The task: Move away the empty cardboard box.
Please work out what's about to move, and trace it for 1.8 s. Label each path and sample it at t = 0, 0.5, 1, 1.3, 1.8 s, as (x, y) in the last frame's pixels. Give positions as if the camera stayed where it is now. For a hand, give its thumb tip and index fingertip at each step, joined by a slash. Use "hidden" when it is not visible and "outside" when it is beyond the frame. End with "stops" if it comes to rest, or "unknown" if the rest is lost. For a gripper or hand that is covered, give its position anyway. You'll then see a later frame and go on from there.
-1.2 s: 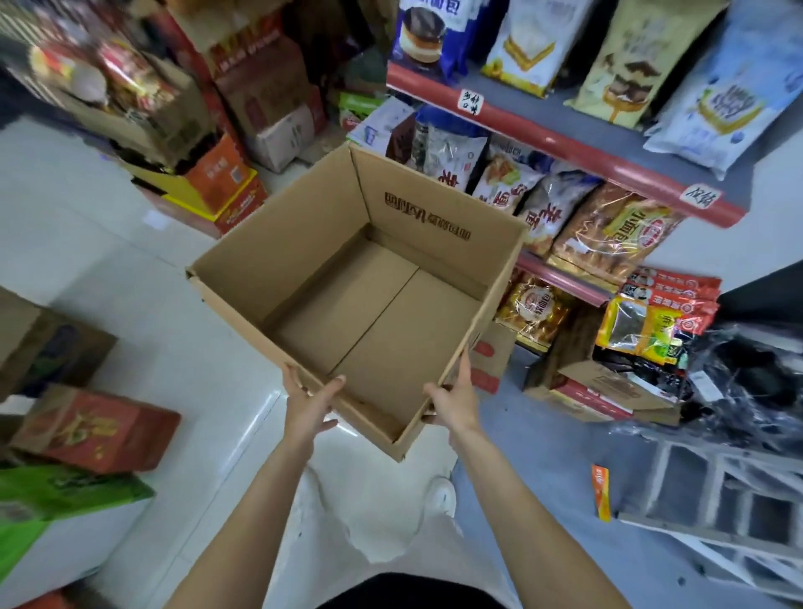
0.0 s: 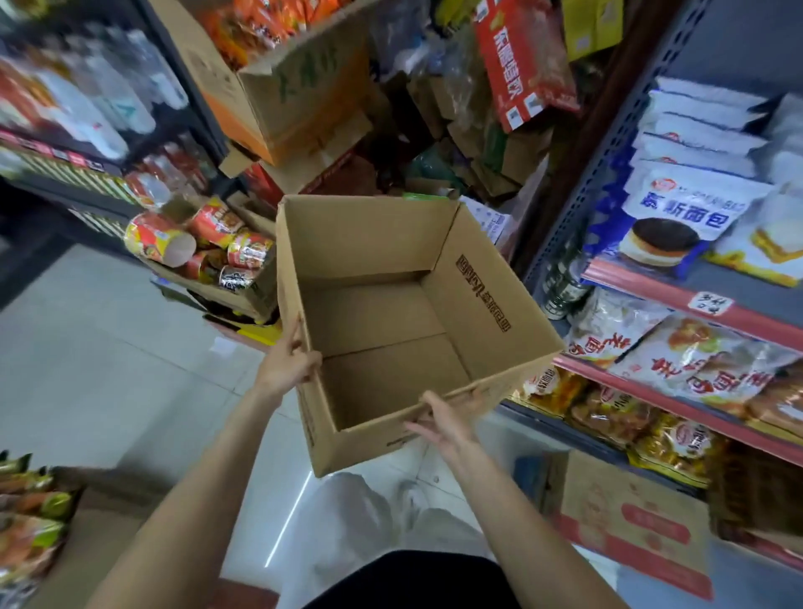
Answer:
empty brown cardboard box: (399, 320) (389, 169) (443, 101) (465, 68) (475, 95)
left hand: (324, 357)/(300, 310) (324, 207)/(306, 188) (372, 139)/(366, 115) (404, 116)/(393, 96) (432, 140)/(425, 140)
right hand: (417, 398)/(424, 396) (382, 252)/(431, 248) (419, 160)/(457, 173) (448, 132)/(487, 139) (493, 149)/(515, 137)

